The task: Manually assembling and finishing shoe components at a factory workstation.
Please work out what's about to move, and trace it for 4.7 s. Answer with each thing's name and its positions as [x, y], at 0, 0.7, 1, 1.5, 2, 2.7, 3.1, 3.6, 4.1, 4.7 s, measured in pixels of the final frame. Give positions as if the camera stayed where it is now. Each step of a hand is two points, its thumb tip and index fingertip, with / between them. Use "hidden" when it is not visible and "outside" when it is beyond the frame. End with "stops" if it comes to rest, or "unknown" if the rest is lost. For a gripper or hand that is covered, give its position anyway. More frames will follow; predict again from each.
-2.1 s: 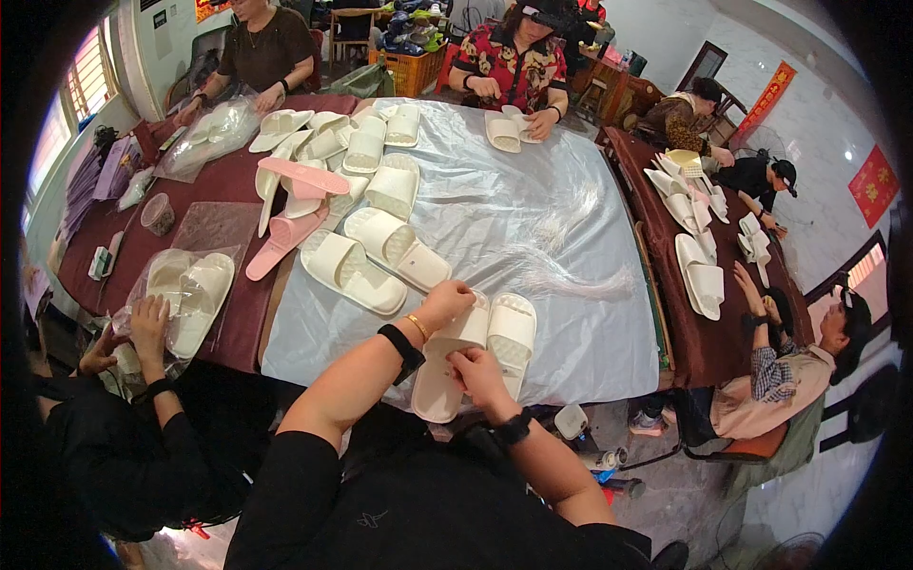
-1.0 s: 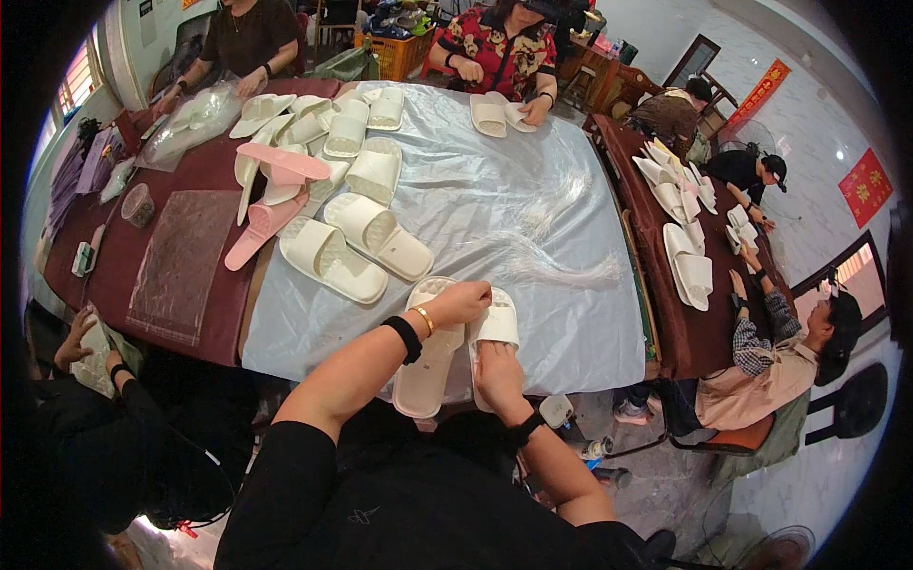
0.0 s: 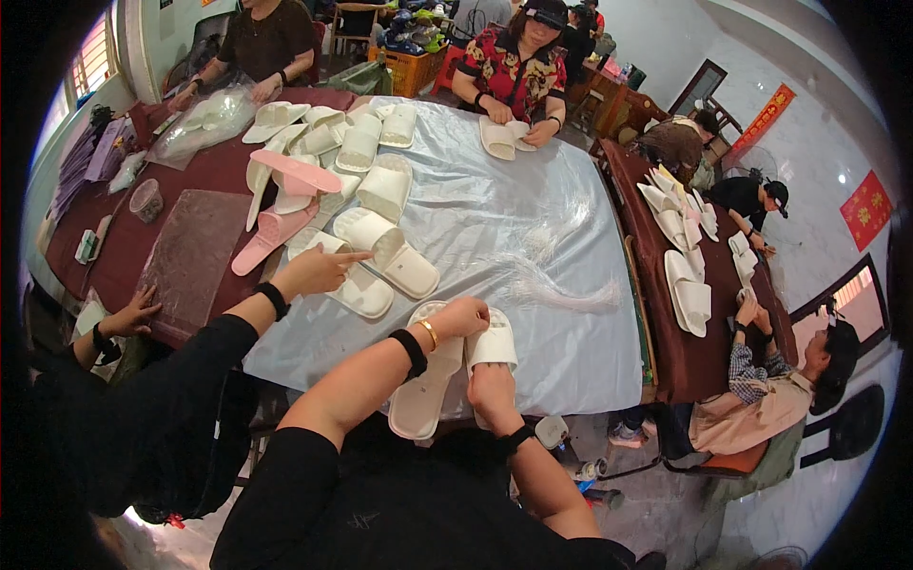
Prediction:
left hand: [485, 328]/[484, 323] [489, 318]/[486, 315] [476, 309]/[476, 306] [472, 311]/[472, 309] [467, 315]/[464, 313] stops
right hand: [473, 375]/[478, 367] [482, 380]/[483, 374] [504, 335]/[507, 322] [480, 321]/[478, 316] [482, 316]/[479, 312] [481, 318]/[479, 314] [481, 321]/[477, 312] [480, 318]/[478, 311] [479, 320]/[479, 317] [476, 322]/[475, 319]

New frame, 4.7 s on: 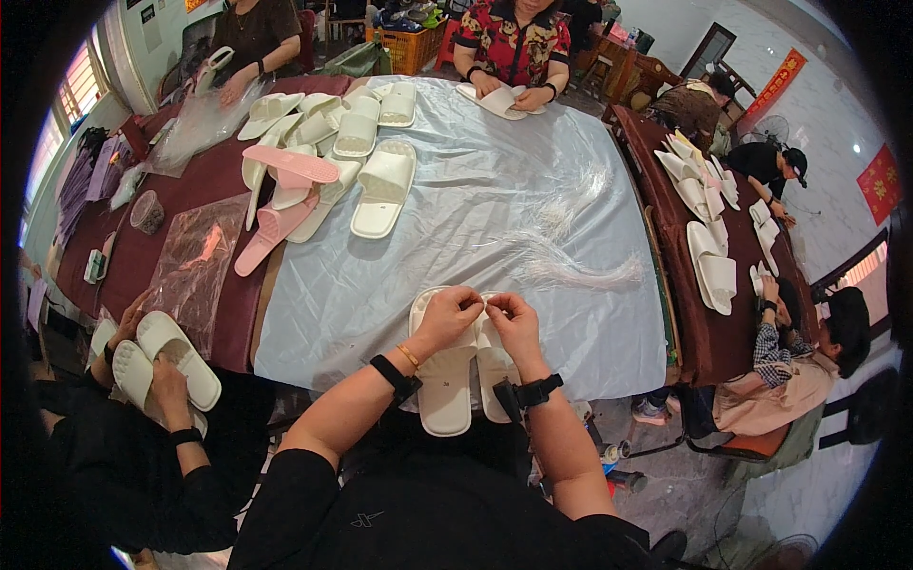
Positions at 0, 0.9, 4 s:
right hand: [490, 306]/[489, 303] [488, 310]/[488, 307] [713, 305]/[713, 303]

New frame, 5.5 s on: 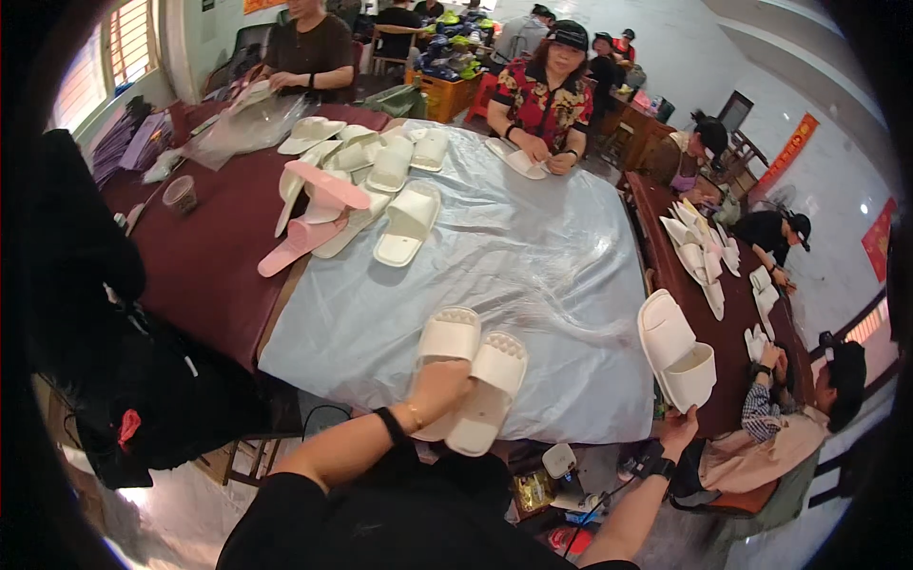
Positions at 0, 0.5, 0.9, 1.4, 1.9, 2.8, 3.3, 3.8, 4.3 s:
white slide slipper: [444, 365] [325, 196] [318, 261] stops
white slide slipper: [486, 393] [368, 218] [366, 253] stops
white slide slipper: [671, 346] [604, 367] [487, 379] [470, 367] [449, 359] [448, 359] [448, 359] [451, 358] [444, 379]
white slide slipper: [683, 368] [630, 384] [521, 383] [505, 373] [514, 387] [501, 385] stops
left hand: [471, 374]/[462, 373] [371, 216]/[351, 205] [436, 383]/[445, 377] [400, 350]/[417, 357] [448, 292]/[443, 300] [434, 255]/[432, 253] [445, 308]/[451, 306] [452, 343]/[448, 309] [436, 380]/[450, 341]
right hand: [698, 402]/[693, 398] [661, 407]/[658, 402] [571, 388]/[562, 385] [558, 382]/[551, 378] [555, 338]/[550, 335] [542, 365]/[541, 362] [516, 357]/[509, 341] [485, 420]/[479, 427] [508, 411]/[500, 419]

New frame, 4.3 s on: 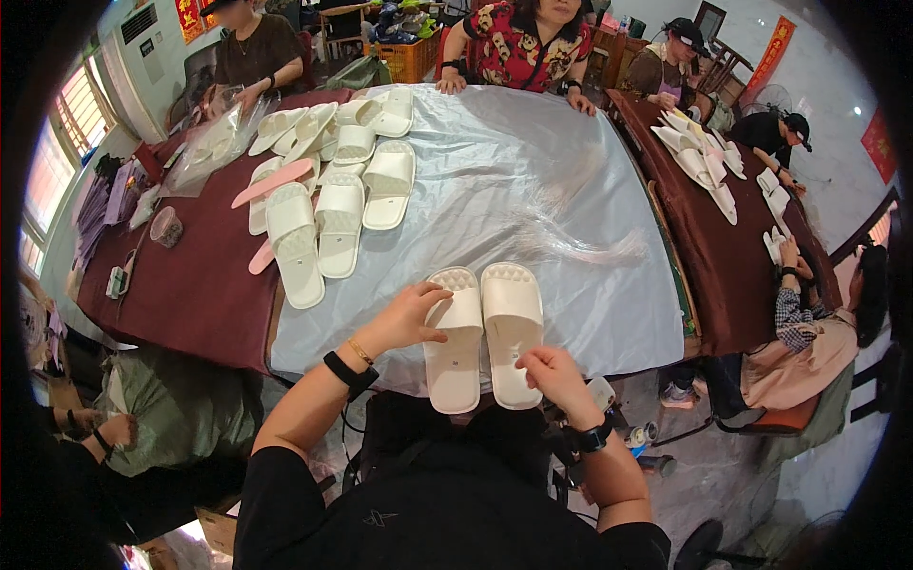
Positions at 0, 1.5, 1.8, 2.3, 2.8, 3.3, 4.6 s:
left hand: [444, 341]/[450, 299] [461, 281]/[453, 285] [465, 283]/[458, 289] [472, 248]/[471, 253] [498, 272]/[496, 275] [502, 271]/[498, 274] [509, 280]/[507, 289]
right hand: [525, 359]/[519, 369] [450, 328]/[442, 333] [449, 329]/[442, 334] [515, 352]/[515, 348] [506, 368]/[498, 360] [505, 347]/[502, 337] [497, 340]/[496, 333]

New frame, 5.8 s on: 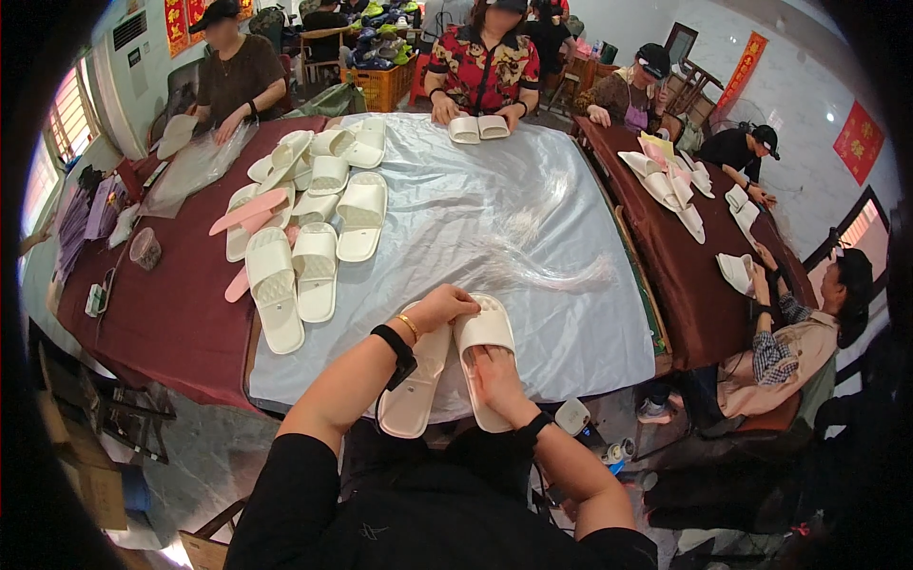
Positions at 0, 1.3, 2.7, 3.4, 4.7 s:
left hand: [477, 308]/[478, 311] [452, 296]/[456, 289] [451, 304]/[454, 303] [445, 304]/[448, 303] [454, 314]/[451, 312]
right hand: [475, 370]/[475, 345] [466, 301]/[464, 292] [465, 301]/[463, 298] [457, 301]/[456, 300] [460, 311]/[460, 311]

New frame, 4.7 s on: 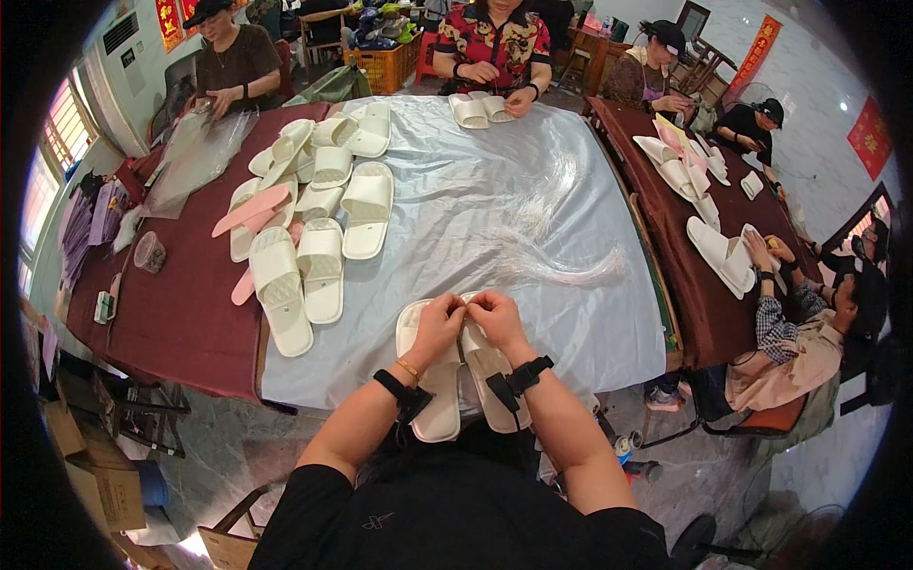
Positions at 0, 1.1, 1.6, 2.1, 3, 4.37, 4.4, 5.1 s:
white slide slipper: [432, 373] [341, 208] [302, 242] [302, 242] [302, 242] [302, 242] [302, 242] hidden
white slide slipper: [494, 365] [365, 208] [373, 230] [367, 235] [352, 236] [351, 243] [351, 243] hidden
white slide slipper: [715, 251] [715, 251] [715, 251] [711, 249] [703, 256] [467, 362] [466, 361] [425, 352]
white slide slipper: [732, 265] [732, 265] [732, 265] [733, 268] [730, 268] [512, 353] [513, 352] [497, 341]
left hand: [463, 309]/[460, 307] [297, 155]/[298, 146] [347, 323]/[344, 301] [402, 321]/[404, 288] [379, 313]/[372, 287] [422, 371]/[430, 364] [420, 371]/[427, 363] [432, 293]/[418, 262]
right hand: [469, 306]/[469, 305] [540, 325]/[534, 325] [699, 266]/[710, 265] [703, 267]/[724, 253] [699, 274]/[715, 261] [519, 361]/[547, 326] [521, 359]/[550, 325] [499, 343]/[514, 305]

